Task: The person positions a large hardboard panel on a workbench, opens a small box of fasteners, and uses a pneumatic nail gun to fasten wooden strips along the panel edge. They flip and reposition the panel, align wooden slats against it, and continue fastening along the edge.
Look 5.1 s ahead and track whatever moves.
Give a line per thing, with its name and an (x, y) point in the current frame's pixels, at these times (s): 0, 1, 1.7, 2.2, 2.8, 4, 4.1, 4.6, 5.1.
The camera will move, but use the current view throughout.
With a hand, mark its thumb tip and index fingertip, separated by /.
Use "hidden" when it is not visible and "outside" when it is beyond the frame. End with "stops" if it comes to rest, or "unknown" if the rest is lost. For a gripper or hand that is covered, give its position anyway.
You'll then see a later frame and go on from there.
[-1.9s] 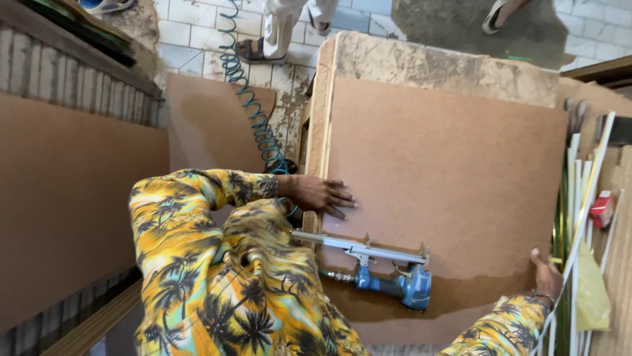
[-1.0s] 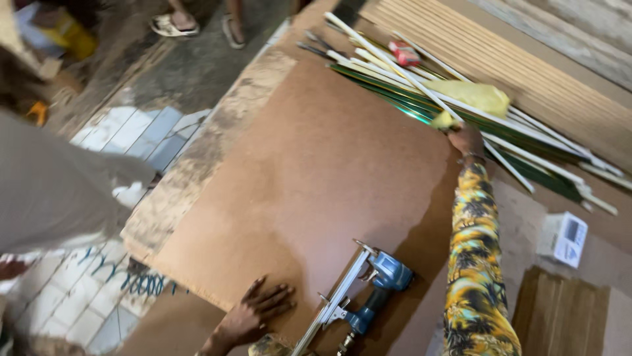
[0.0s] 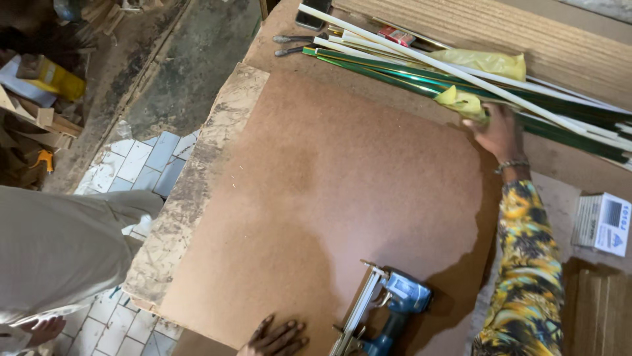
small white staple box: (603, 223) (551, 199) (343, 324) (299, 299) (270, 292) (268, 292) (268, 292) (272, 277) (274, 276)
left hand: (291, 348)/(304, 336) outside/(298, 327) (323, 305)/(329, 276) (296, 298)/(290, 271) (280, 292)/(270, 266) (270, 289)/(257, 263) (273, 294)/(261, 265) (289, 288)/(276, 266) (312, 291)/(292, 256)
right hand: (460, 121)/(486, 98) (531, 209)/(578, 180) (364, 323)/(345, 294) (329, 280)/(292, 275) (304, 262)/(266, 267) (293, 294)/(265, 253) (288, 290)/(264, 254) (302, 277)/(294, 257) (318, 278)/(303, 252)

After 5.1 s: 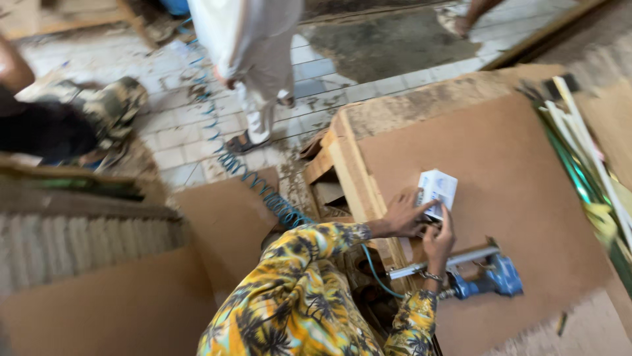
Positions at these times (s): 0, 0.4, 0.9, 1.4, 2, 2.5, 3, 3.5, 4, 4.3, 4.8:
small white staple box: (436, 194) (440, 191) (441, 191) (440, 192) (419, 198) (413, 194) stops
left hand: (429, 227)/(444, 196) (438, 218)/(449, 188) (433, 220)/(448, 189) (416, 217)/(449, 193) (391, 216)/(425, 246) (396, 212)/(424, 224) (393, 212)/(426, 221) (392, 216)/(430, 224) (391, 216)/(428, 222) (386, 212)/(425, 222) (392, 213)/(430, 220)
right hand: (435, 225)/(444, 202) (437, 216)/(448, 203) (432, 214)/(449, 202) (442, 217)/(454, 200) (419, 224)/(427, 212) (420, 228)/(434, 227) (398, 217)/(413, 219) (403, 217)/(416, 221) (400, 218)/(410, 218) (396, 225)/(404, 227) (398, 213)/(426, 216)

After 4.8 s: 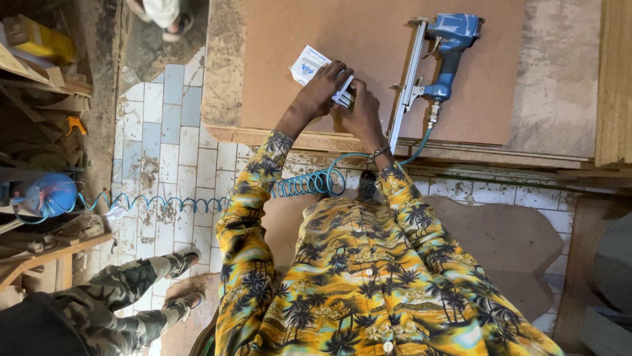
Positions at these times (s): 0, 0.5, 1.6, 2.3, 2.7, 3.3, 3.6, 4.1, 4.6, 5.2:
small white staple box: (320, 73) (320, 73) (345, 58) (379, 45) (364, 49) (362, 49) (357, 52) (358, 50) (358, 53) (350, 53)
bunch of silver staple strips: (343, 98) (346, 95) (388, 86) outside outside (619, 21) stops
left hand: (332, 103)/(355, 68) (330, 101)/(356, 68) (357, 88)/(387, 45) (366, 95)/(410, 57) (373, 85)/(391, 59) (378, 84)/(394, 51) (378, 77)/(384, 58) (374, 92)/(378, 28) (385, 86)/(367, 32) (368, 75)/(352, 40)
right hand: (330, 102)/(347, 74) (333, 99)/(349, 75) (393, 102)/(396, 67) outside (615, 15)/outside (401, 88)/(396, 71) (413, 88)/(406, 72) (388, 65)/(392, 44) (384, 53)/(384, 44) (377, 62)/(383, 43)

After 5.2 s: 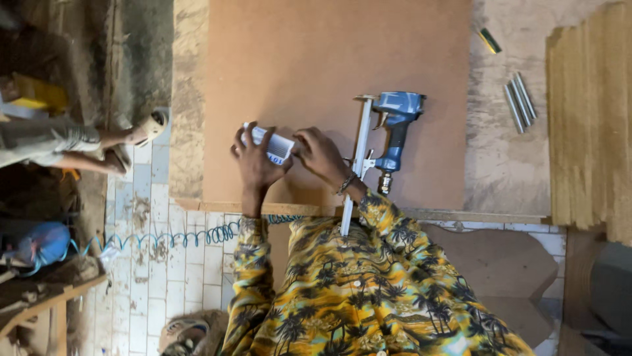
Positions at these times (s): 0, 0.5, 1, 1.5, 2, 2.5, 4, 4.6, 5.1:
small white staple box: (269, 144) (327, 89) (519, 25) (515, 4) stops
single silver staple strip: hidden hidden hidden hidden (509, 100) (517, 91) (494, 118) (518, 111) (431, 168)
left hand: (290, 160)/(272, 130) (339, 115)/(331, 70) (493, 51)/(537, 19) (476, 115)/(506, 110) (495, 94)/(501, 92) (505, 91)/(509, 85) (492, 116)/(491, 102) (519, 94)/(516, 89) (430, 185)/(414, 172)
right hand: (293, 152)/(298, 134) (489, 176)/(494, 174) (479, 198)/(481, 196) (471, 203)/(472, 203) (478, 202)/(481, 200) (479, 201)/(480, 200) (475, 218)/(481, 198) (478, 223)/(478, 199) (461, 215)/(462, 198)

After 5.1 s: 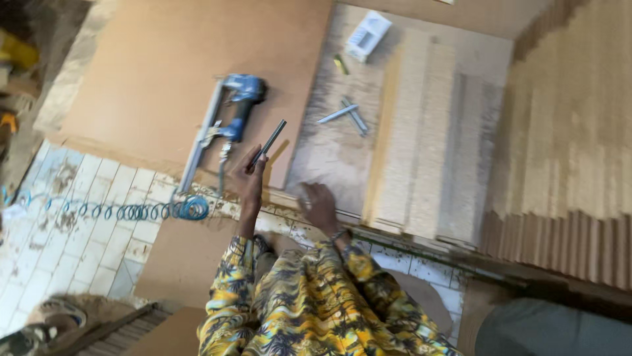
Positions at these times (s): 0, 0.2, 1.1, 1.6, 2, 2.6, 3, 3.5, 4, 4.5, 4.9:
blue pneumatic staple gun: (233, 107) (233, 107) (204, 96) (210, 118) (194, 147) (195, 144) (206, 136) (188, 115) (206, 125) (202, 148) (199, 147)
single silver staple strip: (270, 141) (207, 146) (141, 101) (163, 97) (169, 134) (218, 136) (223, 129) hidden hidden hidden hidden
left hand: (264, 154)/(257, 143) (202, 168)/(197, 158) (135, 121)/(135, 112) (152, 125)/(157, 112) (146, 167)/(156, 126) (161, 150)/(159, 110) (131, 115)/(151, 114) (179, 108)/(195, 108) (175, 120)/(180, 96) (161, 142)/(186, 128) (170, 136)/(168, 89)
right hand: (297, 195)/(301, 180) (287, 183)/(290, 176) (210, 107)/(216, 98) (218, 129)/(221, 120) (187, 155)/(201, 146) (211, 147)/(206, 143) (216, 142)/(217, 139) (197, 123)/(212, 113) (213, 132)/(220, 129) (215, 154)/(211, 161) (212, 154)/(211, 166)

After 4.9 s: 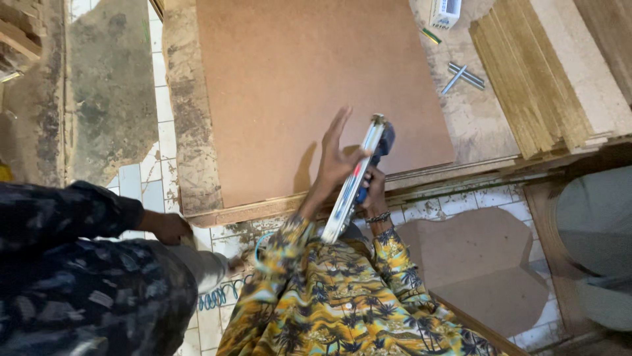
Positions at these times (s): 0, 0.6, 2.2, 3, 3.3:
blue pneumatic staple gun: (368, 158) (368, 137) (375, 148) (381, 158) (395, 127)
left hand: (371, 153)/(349, 109) (367, 95)/(337, 73) unknown
right hand: (365, 164)/(370, 175) (366, 144)/(371, 152) (380, 142)/(396, 154) (387, 153)/(409, 164) (407, 130)/(415, 143)

